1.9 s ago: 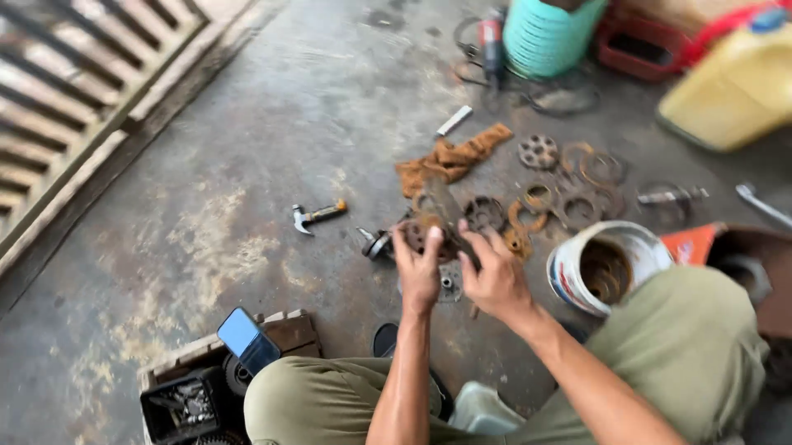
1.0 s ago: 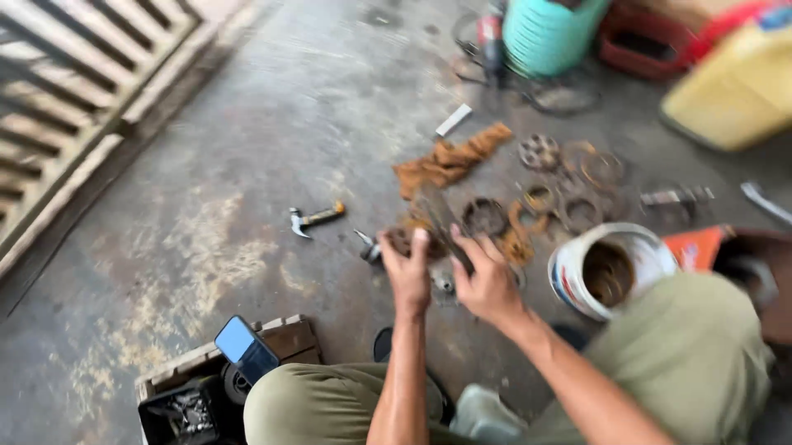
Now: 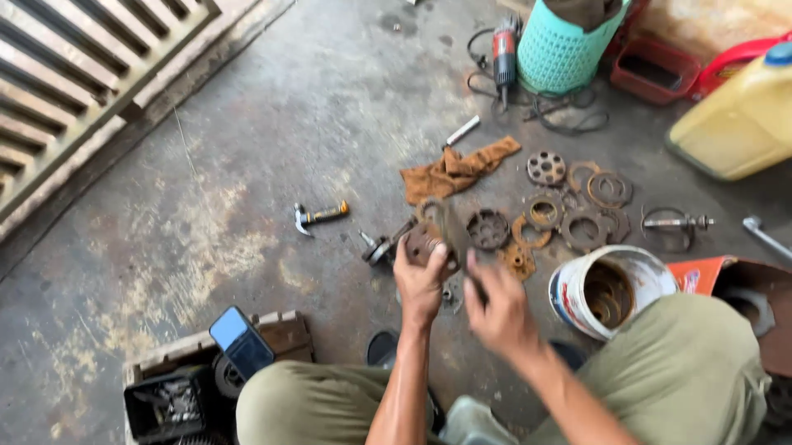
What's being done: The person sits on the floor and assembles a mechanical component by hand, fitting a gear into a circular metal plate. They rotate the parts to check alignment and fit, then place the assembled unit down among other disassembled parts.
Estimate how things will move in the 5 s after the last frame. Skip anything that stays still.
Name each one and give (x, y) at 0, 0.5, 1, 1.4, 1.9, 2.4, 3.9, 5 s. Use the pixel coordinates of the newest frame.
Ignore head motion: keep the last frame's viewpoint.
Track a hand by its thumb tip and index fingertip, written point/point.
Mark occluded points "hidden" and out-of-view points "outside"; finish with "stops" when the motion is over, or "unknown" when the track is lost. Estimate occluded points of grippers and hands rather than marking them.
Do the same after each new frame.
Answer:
rusty perforated plate and gear assembly: (428, 246) (438, 252) (441, 254) (445, 252) (377, 250) (349, 241) (363, 226) (109, 285)
long flat metal file: (462, 250) (465, 245) (465, 246) (475, 260) (472, 271) (485, 281) stops
left hand: (447, 245)/(421, 231) (467, 258)/(438, 237) (465, 257)/(443, 236) (465, 249)/(444, 234) (384, 245)/(364, 245) (361, 233)/(336, 233) (375, 223)/(354, 217) (86, 286)/(65, 287)
right hand: (462, 283)/(463, 267) (469, 278)/(471, 261) (468, 274)/(468, 257) (482, 291)/(479, 271) (479, 289)/(485, 259) (307, 347)/(288, 319) (283, 358)/(275, 306) (282, 355)/(275, 285)

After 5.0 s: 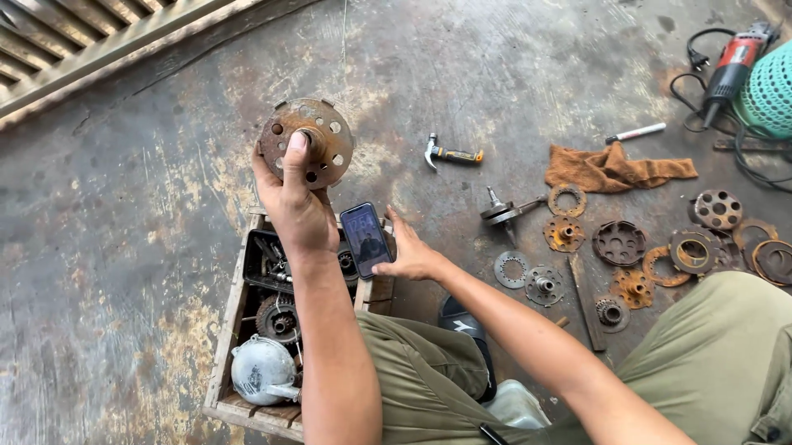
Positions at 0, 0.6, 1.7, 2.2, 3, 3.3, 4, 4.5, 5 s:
rusty perforated plate and gear assembly: (306, 143) (318, 161) (389, 166) (371, 146) (343, 146) (330, 150) (321, 169) (330, 168) (345, 162)
left hand: (293, 136)/(269, 128) (314, 151)/(296, 136) (410, 167)/(389, 141) (389, 149)/(367, 127) (358, 141)/(334, 123) (342, 146)/(320, 128) (341, 171)/(320, 153) (350, 168)/(328, 149) (364, 165)/(343, 142)
right hand: (376, 272)/(390, 206) (406, 223)/(405, 210) (435, 235)/(431, 219) (430, 230)/(426, 216) (371, 265)/(368, 232) (393, 272)/(387, 239) (397, 272)/(386, 239) (396, 273)/(383, 237) (393, 252)/(389, 216)

